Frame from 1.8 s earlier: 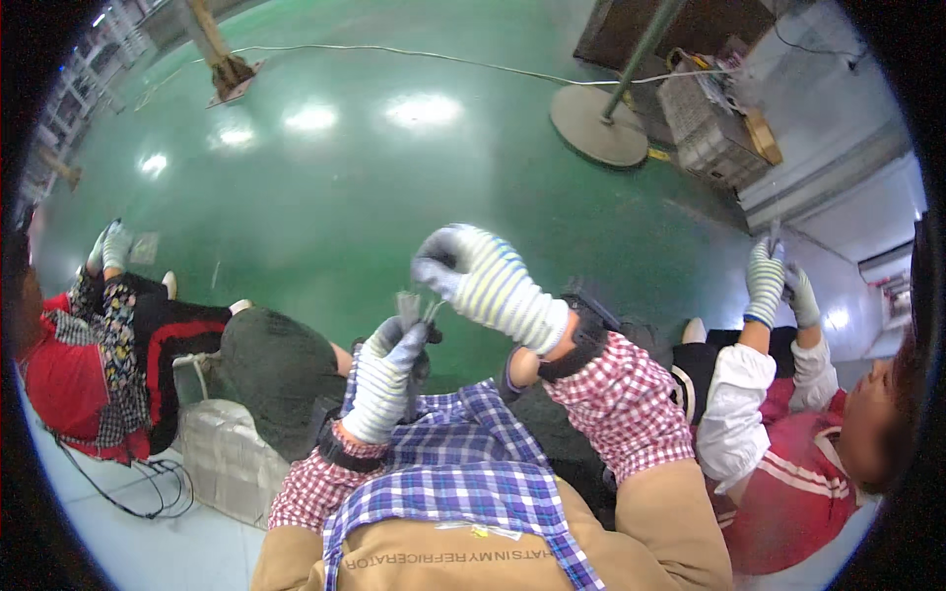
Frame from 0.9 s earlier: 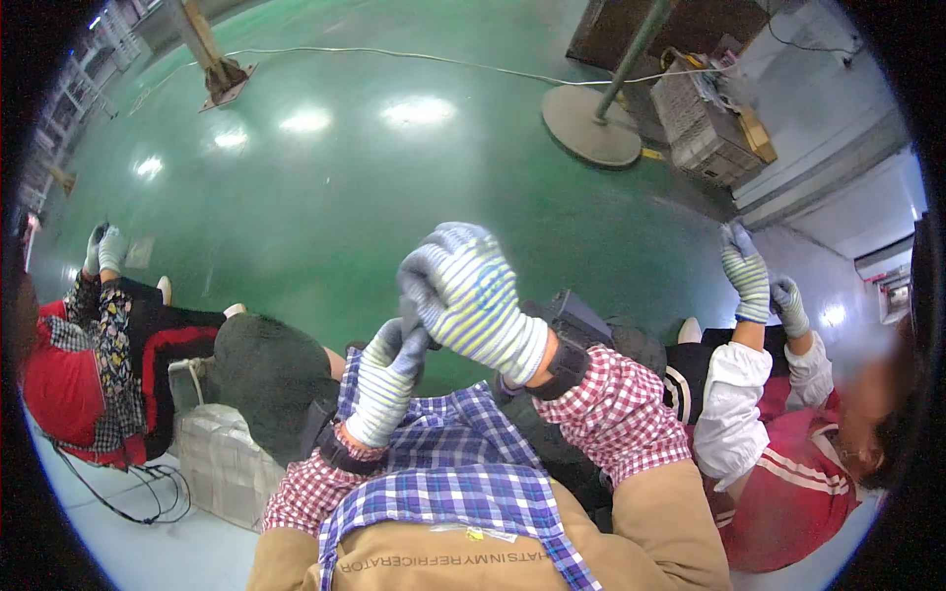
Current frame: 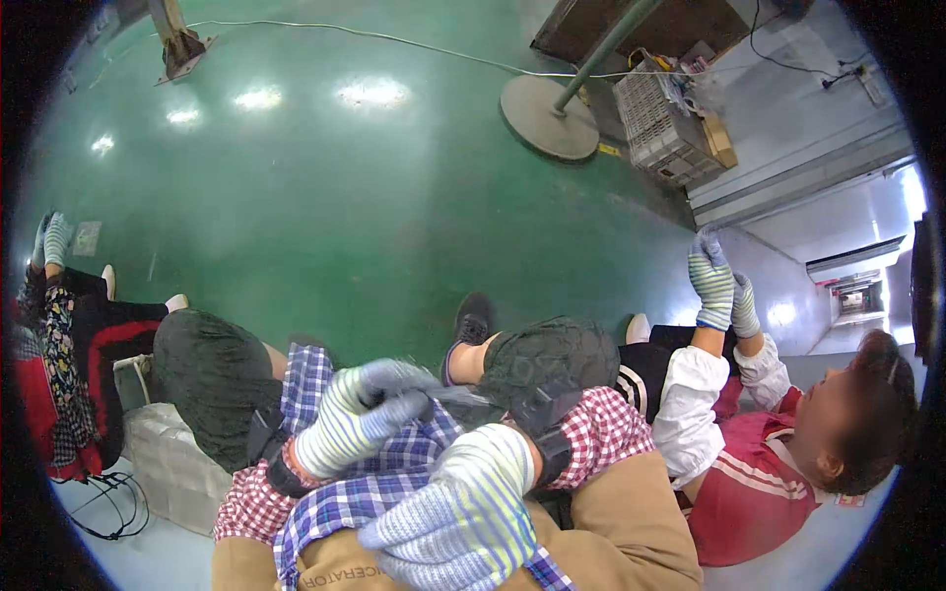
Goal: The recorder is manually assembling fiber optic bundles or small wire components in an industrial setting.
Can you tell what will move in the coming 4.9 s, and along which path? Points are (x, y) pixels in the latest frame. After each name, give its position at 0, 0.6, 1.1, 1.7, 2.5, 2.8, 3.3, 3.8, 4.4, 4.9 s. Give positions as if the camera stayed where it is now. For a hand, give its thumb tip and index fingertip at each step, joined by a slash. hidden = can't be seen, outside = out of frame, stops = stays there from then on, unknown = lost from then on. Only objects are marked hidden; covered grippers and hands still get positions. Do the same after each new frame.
bundle of thin silvery wires: (438, 393) (457, 389) (453, 388) (448, 343) (667, 390) (652, 378) (590, 352) (434, 350) (348, 357) (335, 350)
left hand: (422, 398)/(430, 382) (445, 406)/(450, 389) (440, 399)/(447, 379) (475, 365)/(468, 361) (655, 387)/(661, 374) (634, 369)/(646, 356) (614, 372)/(649, 332) (469, 385)/(465, 375) (399, 379)/(394, 364) (402, 374)/(401, 354)
right hand: (382, 509)/(365, 492) (373, 479)/(366, 454) (360, 463)/(359, 435) (698, 231)/(679, 213) (717, 254)/(716, 245) (712, 254)/(714, 247) (778, 394)/(776, 413) (652, 381)/(634, 361) (337, 561)/(290, 546) (358, 572)/(308, 563)

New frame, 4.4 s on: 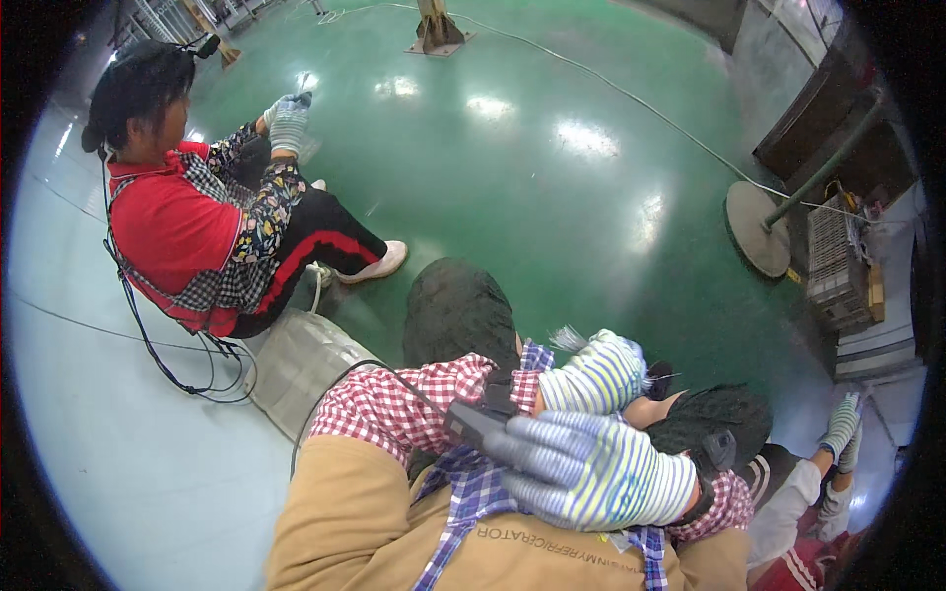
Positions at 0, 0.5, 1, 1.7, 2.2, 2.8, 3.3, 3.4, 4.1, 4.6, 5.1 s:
bundle of thin silvery wires: (588, 352) (592, 340) (661, 241) (687, 256) (682, 257) (659, 232) (674, 246) (683, 254) (685, 248) (692, 266) (675, 241)
left hand: (621, 384)/(621, 371) (640, 377)/(641, 363) (675, 229)/(678, 254) (692, 266)/(686, 280) (700, 290)/(692, 281) (662, 228)/(670, 257) (672, 266)/(679, 278) (675, 271)/(685, 281) (686, 270)/(683, 281) (676, 285)/(666, 309) (671, 266)/(664, 284)
right hand: (549, 496)/(519, 469) (565, 509)/(529, 488) (721, 215)/(706, 213) (724, 205)/(718, 217) (714, 199)/(712, 211) (736, 195)/(728, 210) (747, 194)/(741, 209) (753, 195)/(747, 210) (775, 193)/(751, 202) (808, 223)/(802, 224) (747, 213)/(732, 222)

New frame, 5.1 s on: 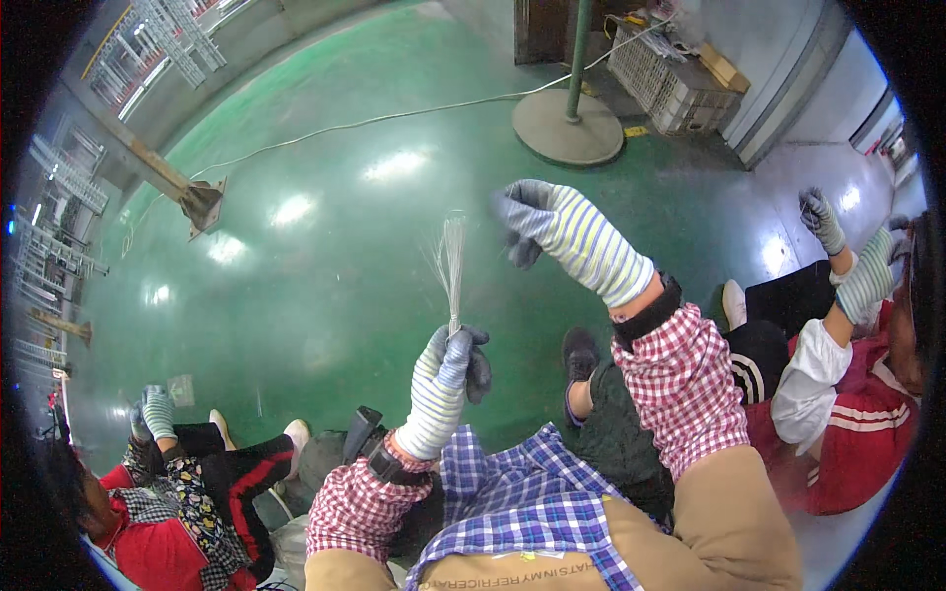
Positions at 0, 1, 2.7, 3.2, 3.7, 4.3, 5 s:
bundle of thin silvery wires: (454, 295) (484, 293) (417, 376) (417, 344) (387, 294) (390, 319) (398, 341)
left hand: (465, 333)/(481, 339) (485, 336)/(491, 333) (348, 299)/(383, 260) (437, 297)/(450, 300) (389, 259)/(404, 258) (385, 275)/(402, 273) (409, 299)/(430, 304)
right hand: (499, 203)/(499, 214) (533, 183)/(533, 181) (502, 291)/(502, 292) (441, 287)/(443, 287) (423, 257)/(412, 268) (418, 284)/(412, 280) (415, 290)/(409, 281)

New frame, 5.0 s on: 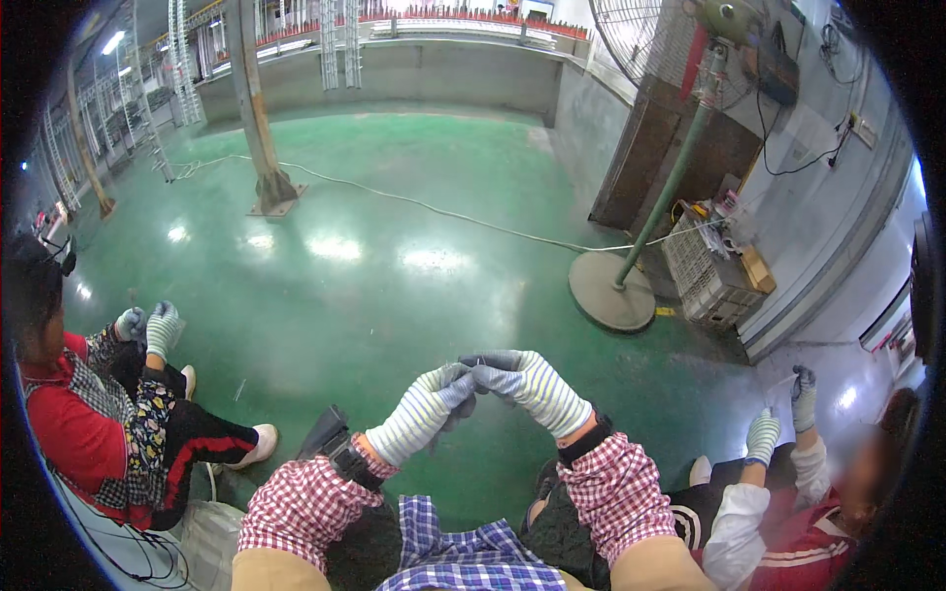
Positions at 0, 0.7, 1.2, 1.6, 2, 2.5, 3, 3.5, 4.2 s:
bundle of thin silvery wires: (443, 402) (457, 391) (465, 398) (467, 405) (467, 406) (475, 407) (470, 407) (472, 407) hidden
left hand: (470, 375)/(478, 385) (477, 374)/(485, 382) (483, 375)/(492, 386) (491, 382)/(496, 395) (491, 386)/(499, 397) (495, 393)/(500, 401) (492, 382)/(499, 394) (494, 388)/(501, 398) (483, 401)/(484, 395)
right hand: (481, 370)/(470, 363) (543, 322)/(532, 325) (501, 373)/(496, 366) (505, 382)/(501, 374) (506, 382)/(499, 375) (528, 349)/(525, 347) (510, 374)/(502, 353) (506, 367)/(503, 366) (587, 322)/(571, 317)

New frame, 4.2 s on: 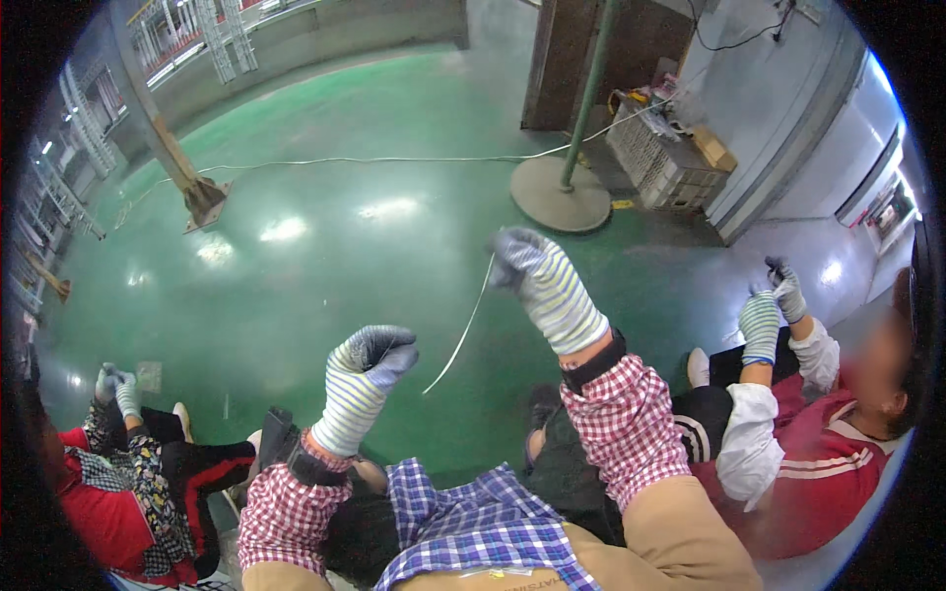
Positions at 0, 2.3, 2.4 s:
right hand: (511, 236)/(496, 234) (465, 257)/(464, 264) (474, 249)/(472, 256)

